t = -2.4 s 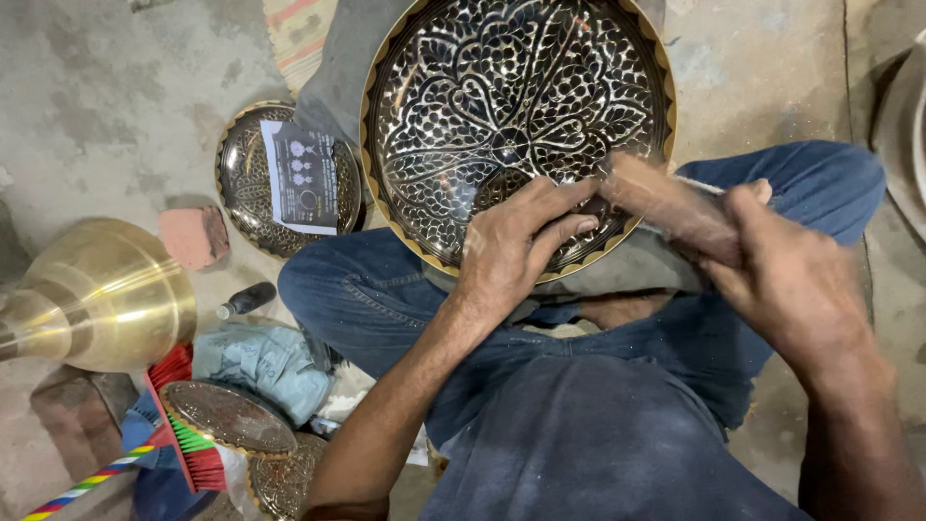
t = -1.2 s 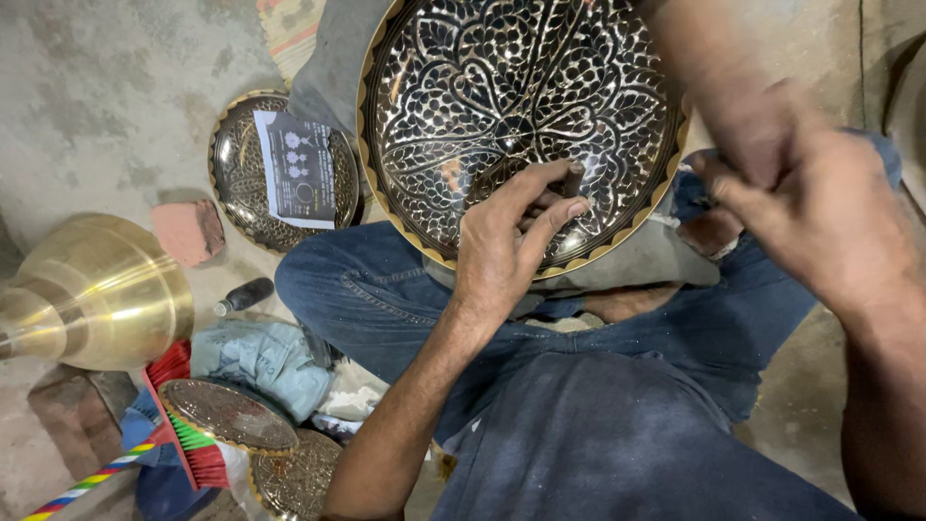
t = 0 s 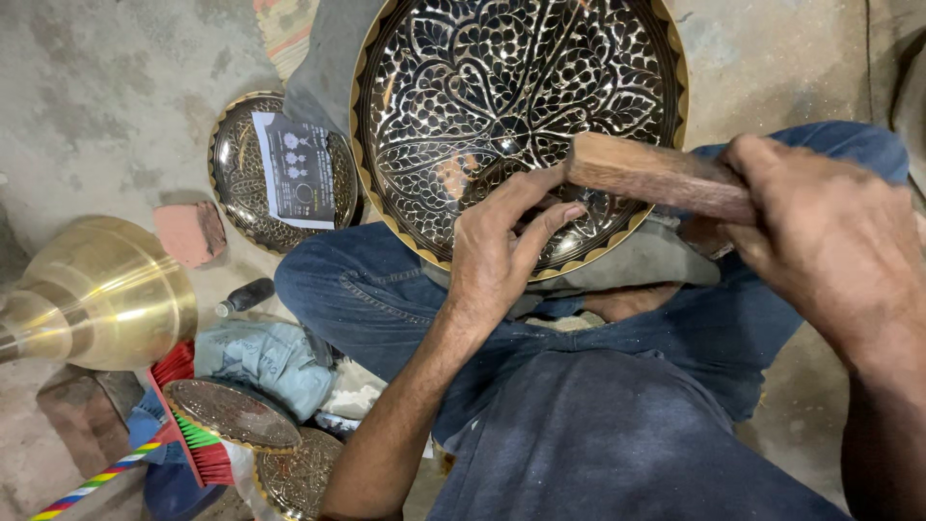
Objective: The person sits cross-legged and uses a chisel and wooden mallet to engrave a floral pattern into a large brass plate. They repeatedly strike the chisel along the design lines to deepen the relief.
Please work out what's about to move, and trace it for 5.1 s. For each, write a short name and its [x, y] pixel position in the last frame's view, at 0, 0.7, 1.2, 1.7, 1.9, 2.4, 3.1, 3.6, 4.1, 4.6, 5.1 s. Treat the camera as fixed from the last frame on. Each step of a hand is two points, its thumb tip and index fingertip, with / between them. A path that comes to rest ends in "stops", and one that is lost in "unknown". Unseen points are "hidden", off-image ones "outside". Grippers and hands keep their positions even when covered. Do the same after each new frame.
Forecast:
wooden block mallet: [670, 179] [713, 163] [673, 200] [699, 194] [689, 203] [780, 243] [803, 282] [763, 241] [666, 156] [665, 166] [676, 158]
small metal chisel: [564, 179] [581, 185] [577, 190] [587, 188] [590, 187] [472, 192] [524, 197] [557, 183] [560, 176] stops
left hand: [576, 210]/[566, 170] [577, 214]/[573, 172] [577, 213]/[573, 172] [576, 220]/[577, 177] [577, 219]/[581, 173] [490, 214]/[470, 176] [541, 219]/[528, 177] [567, 214]/[553, 174] stops
right hand: [734, 227]/[757, 198] [705, 226]/[744, 196] [722, 243]/[760, 216] [729, 248]/[757, 201] [726, 245]/[752, 215] [756, 272]/[832, 209] [613, 276]/[604, 248] [760, 281]/[800, 249] [704, 219]/[724, 147] [709, 218]/[732, 172] [718, 218]/[747, 170]

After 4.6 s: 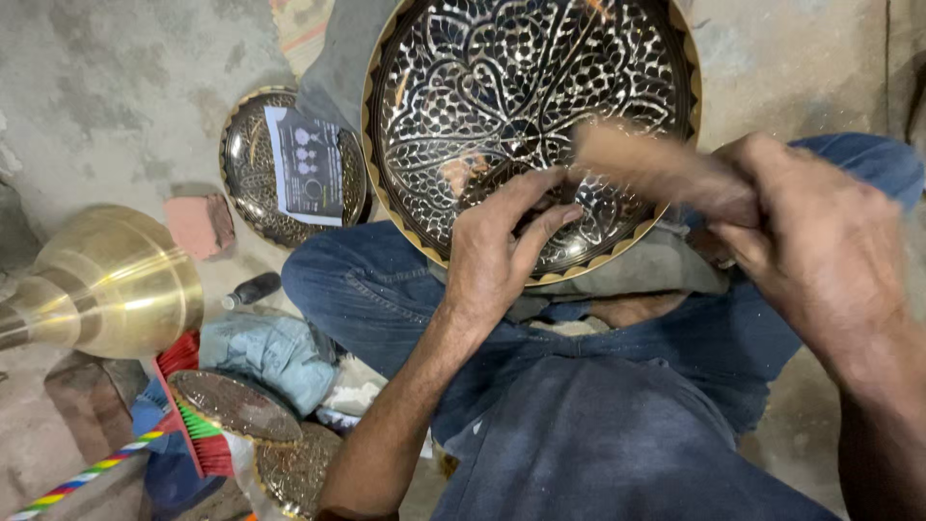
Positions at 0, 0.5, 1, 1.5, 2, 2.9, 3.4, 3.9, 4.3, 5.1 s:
wooden block mallet: [673, 174] [685, 166] [685, 179] [689, 179] [667, 195] [696, 187] [685, 208] [675, 183] [660, 159] [669, 155]
small metal chisel: [570, 181] [568, 181] [566, 181] [566, 185] [565, 188] [575, 195] [580, 194] [557, 183] stops
left hand: [569, 211]/[561, 169] [570, 215]/[560, 172] [563, 213]/[558, 171] [564, 216]/[559, 174] [562, 220]/[557, 175] [566, 224]/[566, 178] [566, 226]/[571, 182] [556, 213]/[548, 172] stops
right hand: [717, 227]/[741, 182] [726, 227]/[756, 180] [724, 221]/[743, 180] [726, 231]/[747, 185] [709, 243]/[752, 202] [717, 260]/[752, 213] [724, 244]/[759, 220] [726, 238]/[733, 167] [717, 224]/[742, 152] [716, 208]/[741, 157]

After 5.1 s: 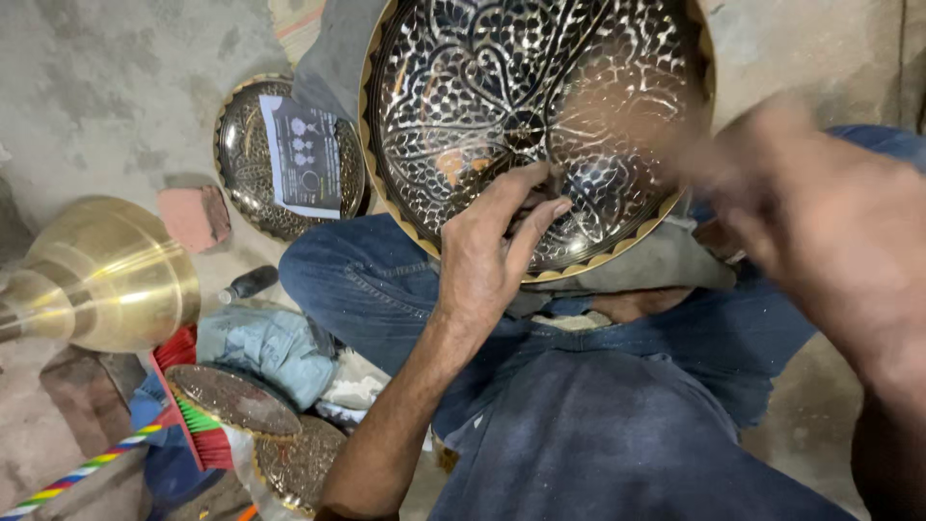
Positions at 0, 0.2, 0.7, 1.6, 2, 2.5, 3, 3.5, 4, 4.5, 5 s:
wooden block mallet: [673, 145] [714, 113] [686, 140] [670, 180] [700, 152] [660, 199] [656, 205] [724, 163] [653, 208] [661, 212] [678, 201]
right hand: [719, 200]/[746, 147] [727, 200]/[765, 150] [710, 229]/[747, 176] [711, 242]/[760, 187] [703, 243]/[745, 208] [718, 245]/[756, 204] [710, 245]/[750, 204] [698, 228]/[738, 187] [709, 266]/[748, 201] [702, 272]/[734, 225] [723, 258]/[748, 205]

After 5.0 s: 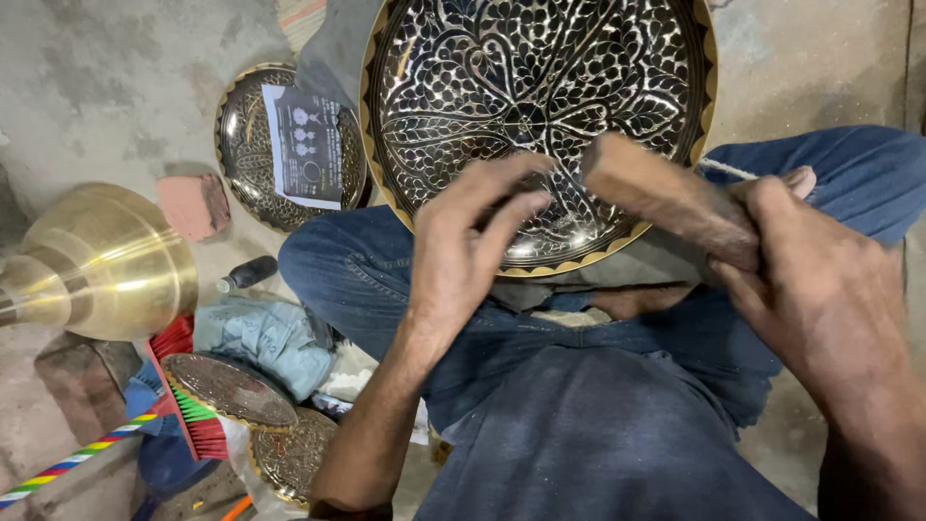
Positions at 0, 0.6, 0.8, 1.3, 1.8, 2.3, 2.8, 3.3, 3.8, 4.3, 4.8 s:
wooden block mallet: [676, 201] [647, 179] [654, 180] [688, 144] [682, 106] [671, 146] [674, 164] [679, 155] [683, 157] [686, 170] [730, 151]
small metal chisel: [547, 172] [531, 182] [538, 183] [554, 179] [588, 170] [567, 170] [563, 177] [567, 173] [569, 175] [574, 177] [580, 180]
left hand: [542, 200]/[545, 170] [539, 202]/[523, 166] [548, 209]/[537, 169] [568, 206]/[562, 164] [589, 197]/[582, 156] [576, 202]/[564, 162] [571, 204]/[556, 160] [567, 208]/[556, 164] [568, 208]/[558, 167] [572, 210]/[563, 164] [571, 214]/[569, 168]
right hand: [719, 258]/[744, 206] [707, 228]/[703, 155] [716, 230]/[716, 156] [666, 209]/[705, 167] [696, 176]/[730, 114] [730, 201]/[738, 132] [727, 198]/[744, 145] [718, 210]/[745, 163] [709, 210]/[742, 168] [712, 223]/[748, 183] [711, 214]/[754, 173]

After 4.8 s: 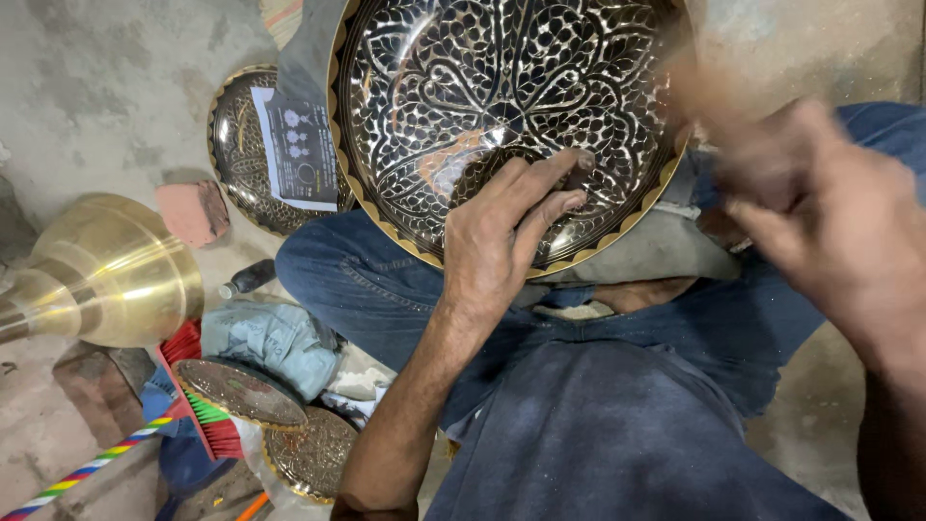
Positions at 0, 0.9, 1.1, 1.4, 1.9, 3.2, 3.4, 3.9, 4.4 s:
wooden block mallet: [738, 130] [685, 180] [719, 151] [662, 169] [661, 132] [697, 106] [661, 153] [683, 138] [687, 134]
small metal chisel: [582, 166] [580, 175] [507, 156] [544, 159] [555, 163] [550, 165] [537, 165] [579, 129] [568, 138]
left hand: [574, 203]/[570, 155] [568, 207]/[570, 158] [523, 184]/[510, 143] [546, 185]/[537, 147] [561, 192]/[542, 153] [551, 192]/[539, 152] [541, 186]/[535, 149] [575, 173]/[571, 125] [576, 177]/[571, 127]
right hand: [719, 196]/[763, 152] [742, 228]/[764, 185] [746, 217]/[780, 175] [709, 213]/[725, 144] [728, 178]/[740, 119] [712, 202]/[740, 144] [716, 208]/[743, 170] [718, 207]/[752, 162] [728, 196]/[761, 126]

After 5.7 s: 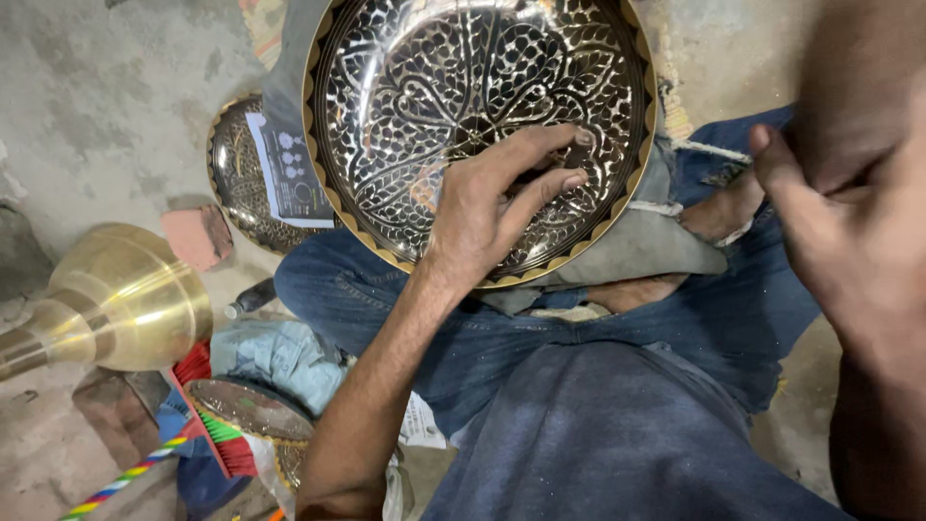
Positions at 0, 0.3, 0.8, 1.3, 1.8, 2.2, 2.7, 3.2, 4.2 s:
wooden block mallet: [861, 94] [867, 114] [690, 158] [690, 159] [687, 162] [686, 157] [669, 111] [662, 81] [765, 98]
small metal chisel: [579, 145] [579, 148] [576, 150] [583, 149] [582, 156] [582, 156] [571, 127] [595, 146] [586, 150]
left hand: [574, 182]/[576, 136] [573, 185]/[569, 138] [575, 188]/[577, 143] [573, 188]/[575, 135] [579, 187]/[581, 135] [579, 188]/[582, 138] [572, 158]/[571, 117] [592, 185]/[592, 131] [574, 189]/[578, 142]
right hand: [773, 153]/[809, 140] [768, 153]/[782, 149] [723, 204]/[752, 170] [728, 188]/[766, 151] [737, 213]/[767, 169] [743, 206]/[768, 163] [639, 171]/[670, 135] [656, 156]/[679, 117] [736, 174]/[784, 130]

